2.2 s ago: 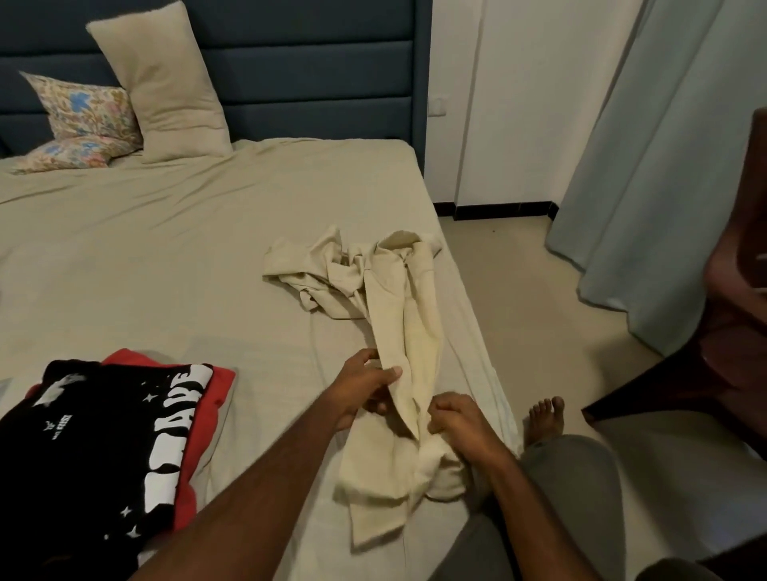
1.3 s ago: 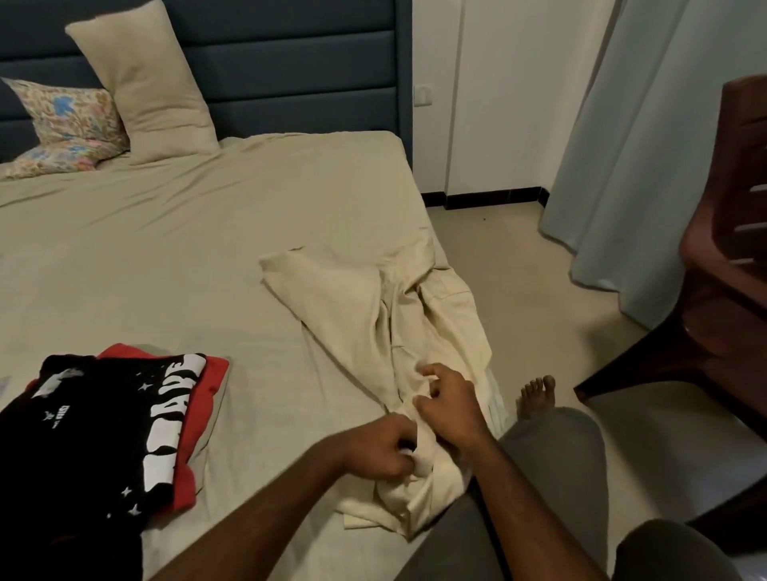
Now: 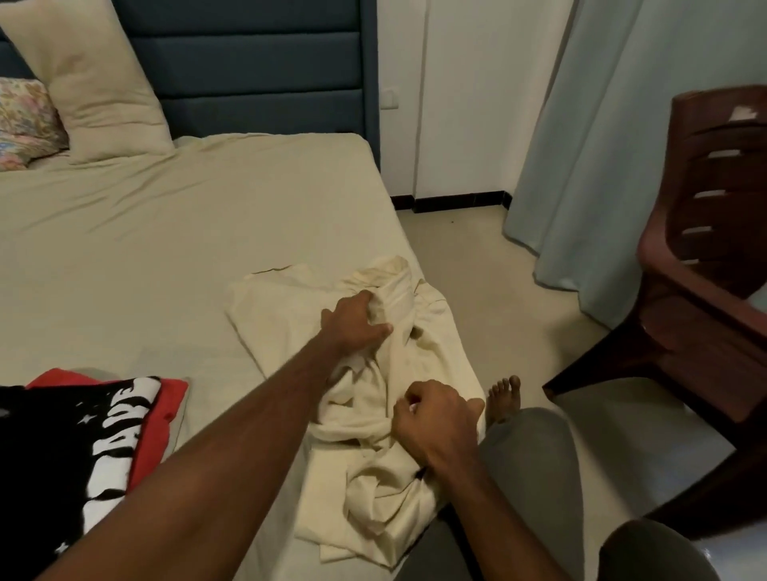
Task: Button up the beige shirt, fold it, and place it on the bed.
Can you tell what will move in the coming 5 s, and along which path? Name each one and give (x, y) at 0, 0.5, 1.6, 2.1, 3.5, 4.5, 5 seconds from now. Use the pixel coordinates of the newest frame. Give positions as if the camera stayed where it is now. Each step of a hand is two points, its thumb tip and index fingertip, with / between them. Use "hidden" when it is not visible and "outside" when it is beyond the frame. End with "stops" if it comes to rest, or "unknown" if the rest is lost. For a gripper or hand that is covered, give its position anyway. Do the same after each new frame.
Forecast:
beige button-up shirt: (374, 389) (372, 406) (337, 66) (322, 23) (176, 151) (360, 466) (373, 484)
left hand: (389, 326)/(374, 309) (389, 329)/(397, 293) outside outside unknown
right hand: (405, 398)/(408, 409) (441, 345)/(431, 338) outside unknown

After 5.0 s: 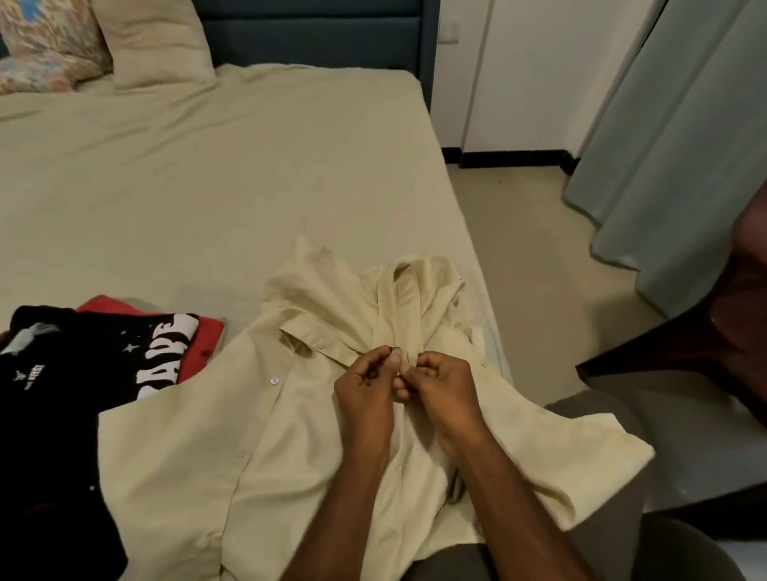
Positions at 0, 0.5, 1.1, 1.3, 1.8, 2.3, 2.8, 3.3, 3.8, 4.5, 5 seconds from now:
left hand: (395, 355)/(392, 350) (386, 355)/(389, 355) (396, 352)/(401, 352) (393, 351)/(402, 350) (400, 352)/(404, 359) (393, 359)/(406, 358) (388, 354)/(404, 355) (386, 355)/(402, 358) (387, 360)/(400, 353) (392, 354)/(411, 358) (392, 351)/(408, 353)
right hand: (400, 363)/(405, 379) (404, 355)/(402, 358) (410, 352)/(409, 355) (410, 351)/(406, 350) (403, 358)/(394, 357) (399, 362)/(400, 362) (407, 356)/(404, 353) (395, 352)/(394, 354) (398, 353)/(391, 353) (396, 348)/(401, 354) (398, 356)/(395, 357)

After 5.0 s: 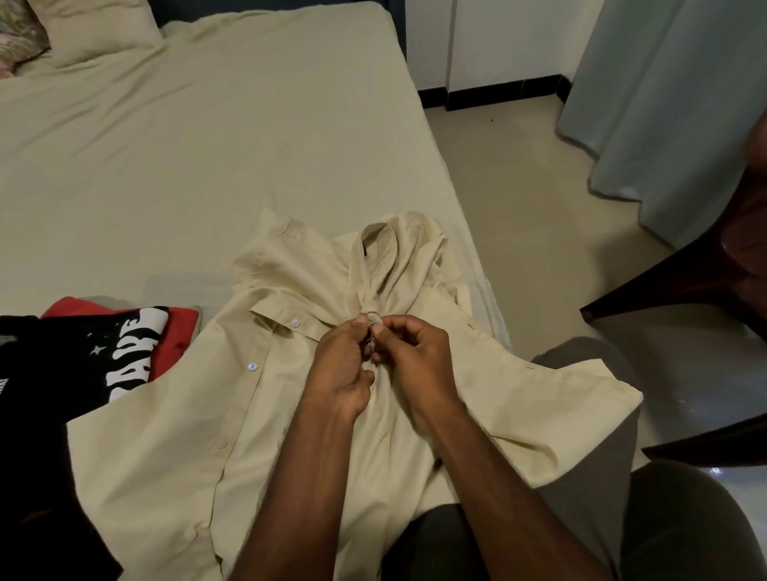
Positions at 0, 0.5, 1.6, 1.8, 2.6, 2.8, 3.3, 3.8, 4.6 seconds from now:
beige button-up shirt: (381, 425) (388, 426) (390, 421) (386, 419) (368, 411) (367, 401) (346, 380) (369, 370) (395, 408)
left hand: (369, 323)/(385, 323) (368, 326)/(385, 324) (372, 315)/(383, 317) (373, 313)/(385, 316) (364, 335)/(361, 319) (341, 302)/(347, 299) (280, 211)/(278, 206) (355, 240)/(351, 240) (375, 318)/(375, 316)
right hand: (376, 327)/(374, 328) (372, 336)/(372, 340) (390, 311)/(389, 310) (389, 314)/(387, 309) (388, 299)/(389, 315) (405, 293)/(411, 296) (426, 194)/(427, 207) (373, 231)/(382, 246) (391, 312)/(395, 324)

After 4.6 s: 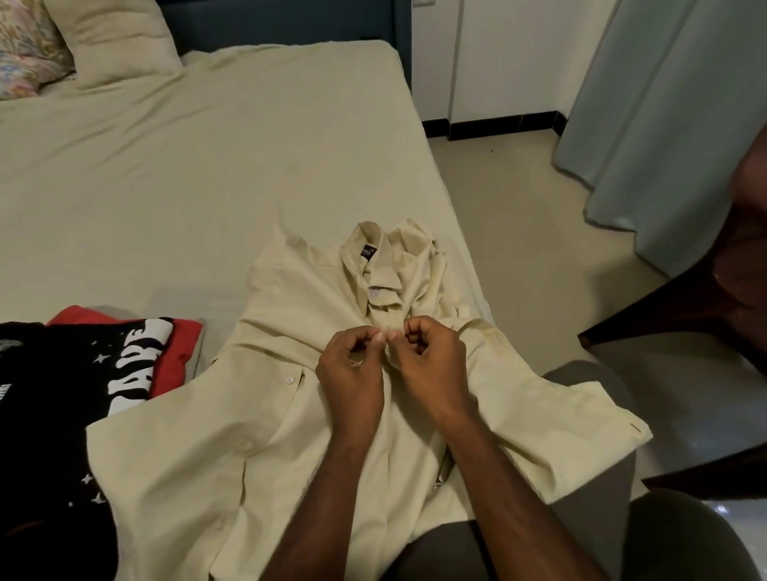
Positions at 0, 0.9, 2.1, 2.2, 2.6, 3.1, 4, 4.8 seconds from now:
beige button-up shirt: (395, 425) (378, 425) (393, 426) (393, 426) (386, 423) (382, 420) (377, 417) (376, 417)
left hand: (378, 335)/(377, 332) (369, 341)/(374, 337) (375, 326)/(381, 330) (376, 327)/(380, 330) (371, 330)/(380, 334) (370, 325)/(387, 333) (359, 354)/(369, 345) (357, 364)/(358, 364)
right hand: (394, 330)/(397, 341) (370, 348)/(387, 347) (390, 330)/(389, 345) (391, 330)/(388, 339) (387, 336)/(380, 334) (390, 327)/(386, 327) (399, 345)/(392, 338) (416, 358)/(419, 362)

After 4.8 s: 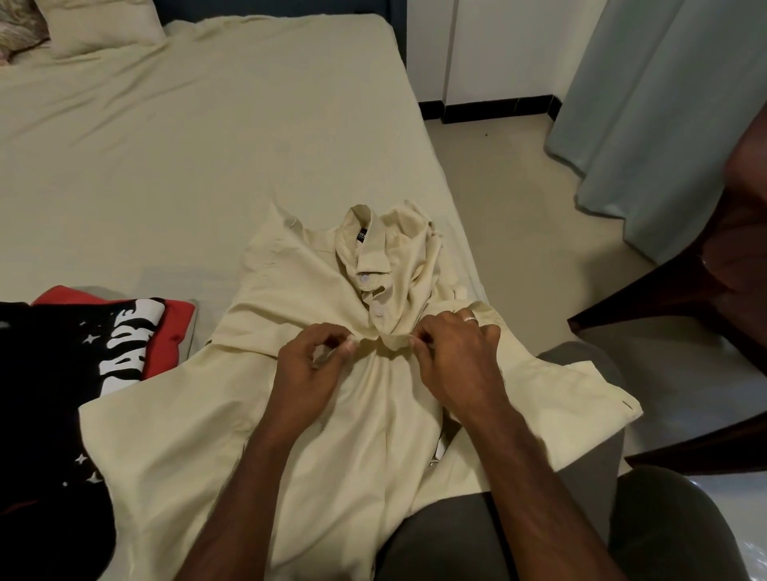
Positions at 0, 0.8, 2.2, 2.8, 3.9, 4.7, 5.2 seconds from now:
left hand: (353, 343)/(354, 343) (357, 333)/(357, 328) (365, 335)/(378, 335) (366, 338)/(373, 335) (330, 374)/(331, 355) (341, 357)/(342, 356) (340, 337)/(333, 327)
right hand: (412, 338)/(414, 342) (379, 328)/(384, 341) (379, 337)/(378, 341) (382, 332)/(375, 334) (414, 361)/(412, 357) (418, 348)/(423, 355) (416, 347)/(423, 354)

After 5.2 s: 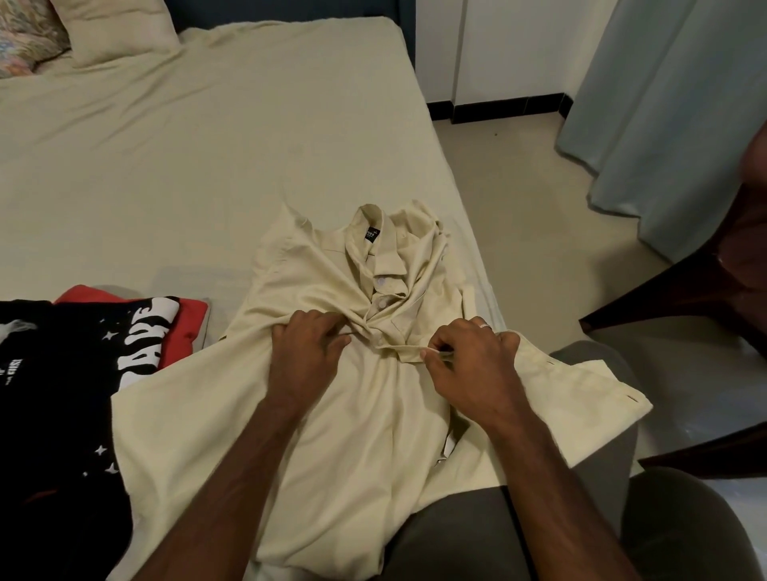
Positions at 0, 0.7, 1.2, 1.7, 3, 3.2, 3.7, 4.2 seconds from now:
beige button-up shirt: (378, 386) (372, 387) (370, 394) (372, 404) (388, 407) stops
left hand: (349, 335)/(343, 326) (320, 324)/(305, 356) (326, 394)/(315, 384) (365, 376)/(370, 376) (383, 367)/(388, 370) (383, 375)/(393, 376) (379, 359)/(389, 399) (384, 363)/(393, 390)
right hand: (424, 346)/(431, 352) (421, 330)/(431, 345) (414, 346)/(421, 360) (397, 371)/(400, 383) (404, 373)/(392, 375) (395, 373)/(390, 368) (388, 371)/(386, 375) (397, 370)/(398, 376)

